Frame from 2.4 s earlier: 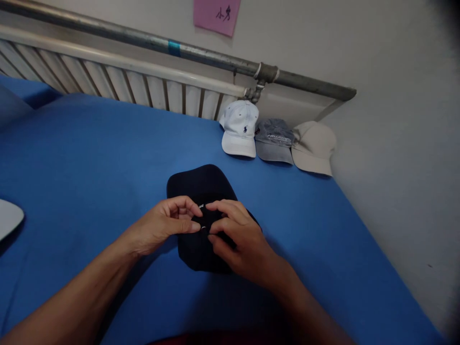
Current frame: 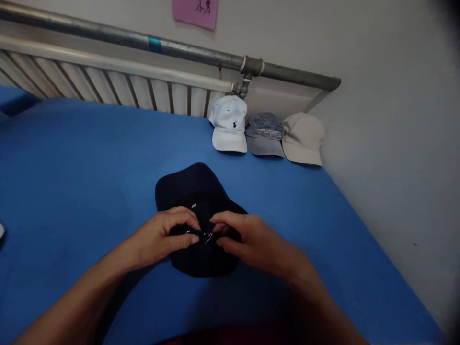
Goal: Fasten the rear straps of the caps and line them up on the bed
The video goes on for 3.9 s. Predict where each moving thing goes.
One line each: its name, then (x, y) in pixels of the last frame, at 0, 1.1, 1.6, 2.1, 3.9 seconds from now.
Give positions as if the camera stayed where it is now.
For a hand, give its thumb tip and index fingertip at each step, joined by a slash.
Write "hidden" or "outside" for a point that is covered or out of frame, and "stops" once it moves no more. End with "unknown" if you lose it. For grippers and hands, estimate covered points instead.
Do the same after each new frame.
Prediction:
black baseball cap: (198, 217) (200, 217) (200, 216) (200, 218) (179, 205)
left hand: (199, 236)/(202, 236) (205, 242)/(206, 246) (206, 244)/(203, 249) (194, 244)/(196, 238) (124, 178)/(125, 171)
right hand: (222, 240)/(206, 227) (213, 242)/(207, 233) (207, 237)/(208, 243) (215, 225)/(215, 235) (223, 221)/(216, 208)

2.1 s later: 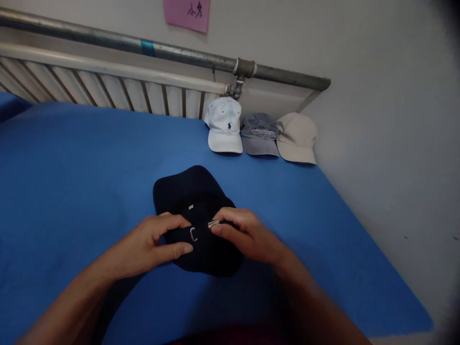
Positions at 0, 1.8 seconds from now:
black baseball cap: (198, 218) (176, 207)
left hand: (191, 245)/(194, 239) (120, 182)/(121, 174)
right hand: (212, 225)/(212, 234) (220, 221)/(213, 208)

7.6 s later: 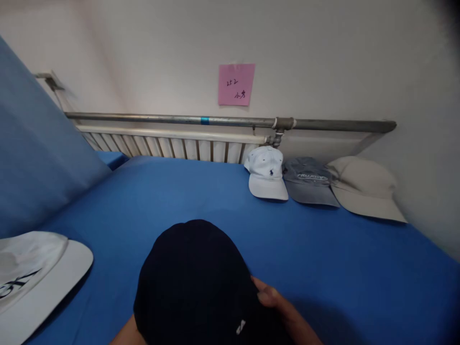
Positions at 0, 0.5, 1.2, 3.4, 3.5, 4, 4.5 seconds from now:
black baseball cap: (199, 289) (238, 267) (262, 259) (231, 176) stops
right hand: (258, 289)/(233, 279) (282, 264)/(261, 248) (287, 249)/(274, 240) (237, 226)/(238, 218) (237, 241)/(235, 233) (237, 225)/(232, 218) (228, 202)/(223, 193)

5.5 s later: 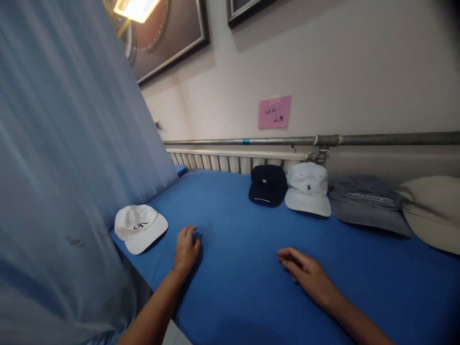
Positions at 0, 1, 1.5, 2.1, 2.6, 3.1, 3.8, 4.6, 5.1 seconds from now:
white cap with brass buckle: (140, 227) (321, 270) (341, 305) outside (320, 297) (334, 306) (345, 297) (326, 292) (331, 297)
left hand: (195, 235)/(198, 229) (295, 261)/(286, 245) (298, 260)/(293, 252) outside (324, 297)/(339, 312) (400, 322)/(376, 323) (349, 288)/(345, 283) (353, 286)/(346, 287) (354, 290)/(347, 293)

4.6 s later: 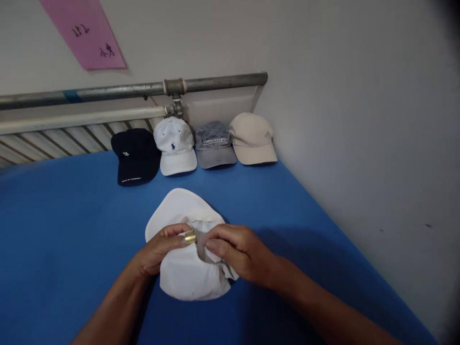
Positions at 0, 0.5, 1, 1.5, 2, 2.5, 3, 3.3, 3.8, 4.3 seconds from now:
left hand: (193, 239)/(193, 238) (194, 241)/(193, 245) (201, 251)/(203, 251) (198, 243)/(197, 246) (196, 244)/(194, 248) stops
right hand: (208, 242)/(204, 253) (216, 220)/(217, 229) (207, 240)/(207, 249) (211, 241)/(214, 244) (208, 246)/(210, 248) stops

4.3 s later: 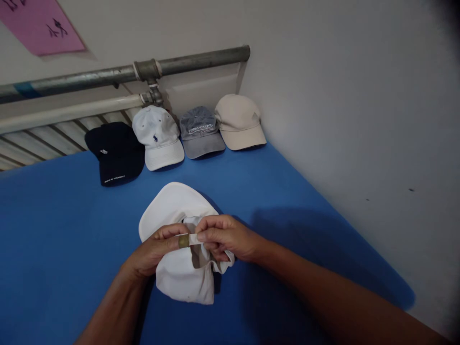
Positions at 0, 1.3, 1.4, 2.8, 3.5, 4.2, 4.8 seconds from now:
white cap with brass buckle: (182, 243) (182, 242) (182, 242) (184, 243) (194, 254) (195, 292) (180, 298)
left hand: (190, 237)/(188, 242) (190, 235)/(181, 236) (189, 236)/(182, 236) (194, 246)/(187, 239) (164, 236)/(186, 246) (162, 294)/(156, 278) (171, 319)/(169, 284)
right hand: (198, 238)/(201, 238) (199, 235)/(204, 237) (199, 235)/(204, 237) (208, 239)/(203, 232) (233, 224)/(216, 231) (243, 258)/(233, 255) (188, 303)/(176, 297)

